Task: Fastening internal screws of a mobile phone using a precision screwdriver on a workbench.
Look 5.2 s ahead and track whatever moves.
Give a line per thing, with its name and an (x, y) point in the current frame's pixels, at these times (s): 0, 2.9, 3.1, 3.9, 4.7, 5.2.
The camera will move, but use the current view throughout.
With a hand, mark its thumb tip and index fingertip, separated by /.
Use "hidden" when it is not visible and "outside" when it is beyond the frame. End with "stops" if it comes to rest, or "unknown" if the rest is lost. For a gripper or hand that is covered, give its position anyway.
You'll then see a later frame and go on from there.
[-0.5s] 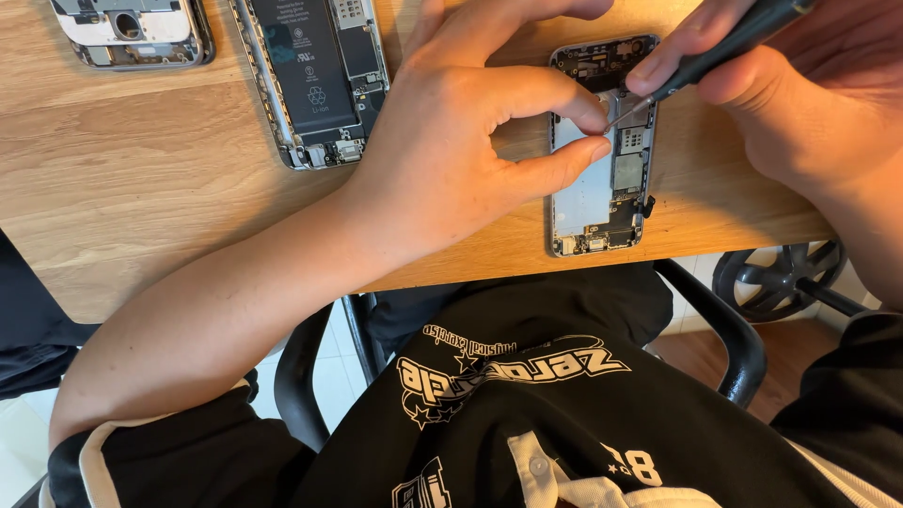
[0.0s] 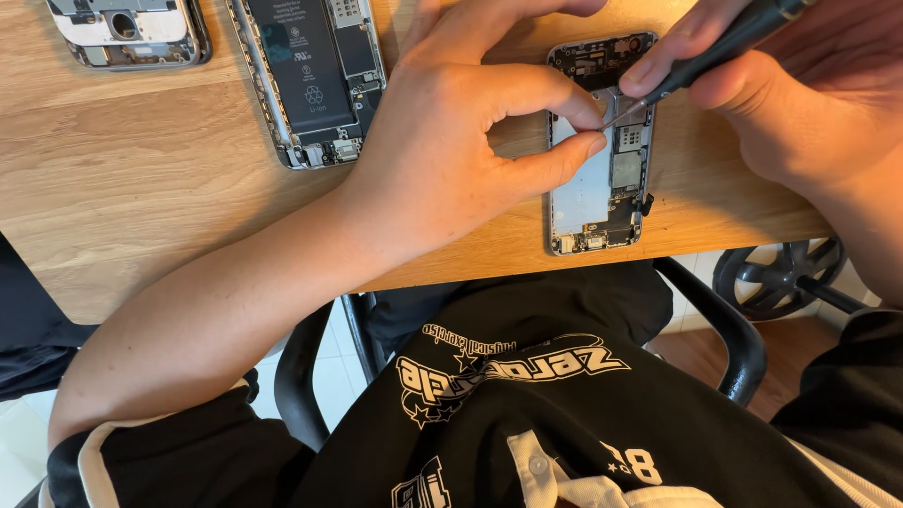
black precision screwdriver: (717, 52) hidden (698, 41) (672, 69) (710, 45) (750, 42)
left hand: (598, 132)/(594, 125) (570, 183)/(540, 23) (576, 180)/(539, 27) (562, 176)/(535, 34) (586, 116)/(571, 113) (596, 107)/(591, 99)

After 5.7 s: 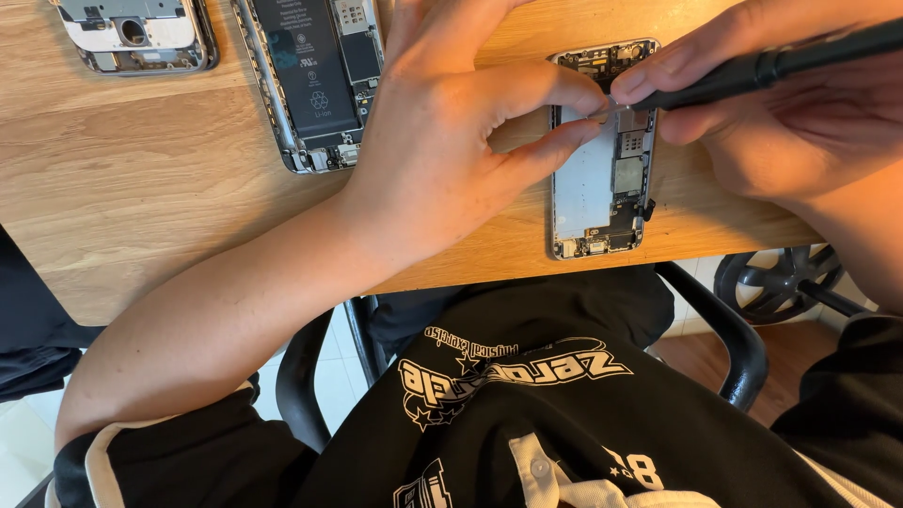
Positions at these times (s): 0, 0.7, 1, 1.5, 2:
right hand: (650, 79)/(671, 83) (685, 94)/(674, 84) (689, 103)/(676, 85) (666, 85)/(680, 81) (708, 135)/(693, 68)

